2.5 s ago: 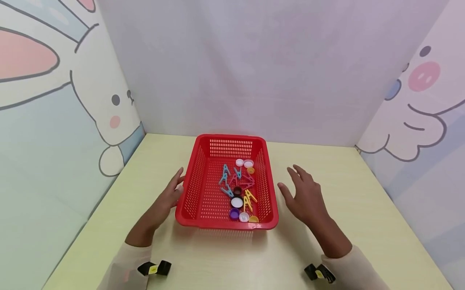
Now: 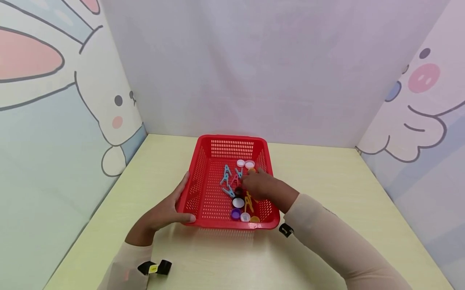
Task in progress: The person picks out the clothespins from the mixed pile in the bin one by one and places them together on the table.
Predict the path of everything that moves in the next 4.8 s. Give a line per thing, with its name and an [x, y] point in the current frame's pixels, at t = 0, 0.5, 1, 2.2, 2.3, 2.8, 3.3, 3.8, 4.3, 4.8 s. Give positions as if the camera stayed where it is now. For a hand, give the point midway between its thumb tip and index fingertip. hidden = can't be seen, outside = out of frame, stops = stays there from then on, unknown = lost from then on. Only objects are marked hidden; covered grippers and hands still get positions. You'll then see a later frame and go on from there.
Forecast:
red clothespin: hidden hidden [242, 182] [247, 170] [247, 167] [249, 171] [248, 171] [249, 165] [267, 153] [282, 159]
right hand: [248, 199] [248, 196] [243, 192] [252, 188] [253, 189] [255, 187] [256, 185] [254, 179] [268, 163] [282, 165]

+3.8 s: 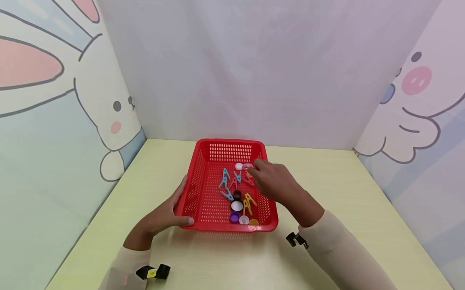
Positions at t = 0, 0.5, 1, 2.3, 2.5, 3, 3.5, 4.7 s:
red clothespin: [247, 168] [264, 155] [279, 161] [273, 176] stops
right hand: [252, 181] [266, 165] [280, 167] [271, 185] [271, 186] [271, 187] [273, 188] [280, 170]

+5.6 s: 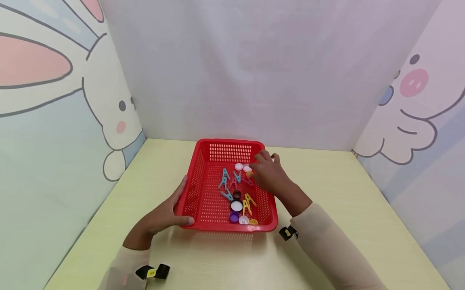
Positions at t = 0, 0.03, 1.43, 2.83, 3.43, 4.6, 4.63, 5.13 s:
red clothespin: [248, 181] [248, 181] hidden hidden [239, 172] [240, 171] [240, 171] [245, 167]
right hand: [251, 175] [250, 175] [247, 192] [239, 185] [239, 180] [242, 177] [242, 177] [246, 172]

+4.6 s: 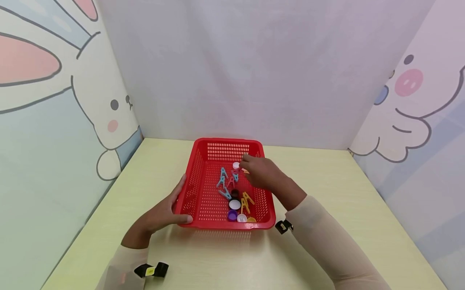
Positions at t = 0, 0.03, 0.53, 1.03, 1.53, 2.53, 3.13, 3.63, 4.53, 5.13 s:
red clothespin: [239, 170] [239, 170] [244, 166] [264, 153] [278, 162] [280, 172] [279, 177] stops
right hand: [241, 176] [241, 176] [246, 171] [264, 159] [279, 168] [280, 179] [279, 183] [278, 184] [279, 186] [281, 177]

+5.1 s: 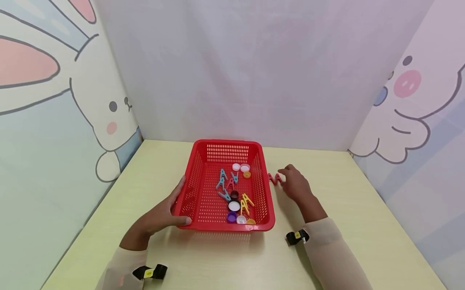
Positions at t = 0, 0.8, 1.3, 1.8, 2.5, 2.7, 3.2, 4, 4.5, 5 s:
right hand: [281, 178] [267, 167] [245, 180] [239, 193] [235, 201] [235, 203] [237, 202] [231, 196] [229, 185] [232, 182]

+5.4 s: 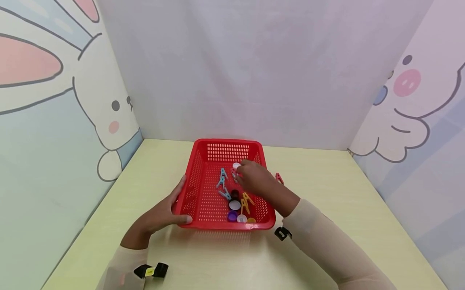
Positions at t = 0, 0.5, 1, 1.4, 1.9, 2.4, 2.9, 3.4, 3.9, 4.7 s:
red clothespin: [234, 172] [241, 164] [260, 156] [276, 157] [285, 160] [290, 170] [289, 176] stops
right hand: [235, 180] [243, 170] [262, 163] [278, 163] [287, 166] [291, 175] [291, 180] stops

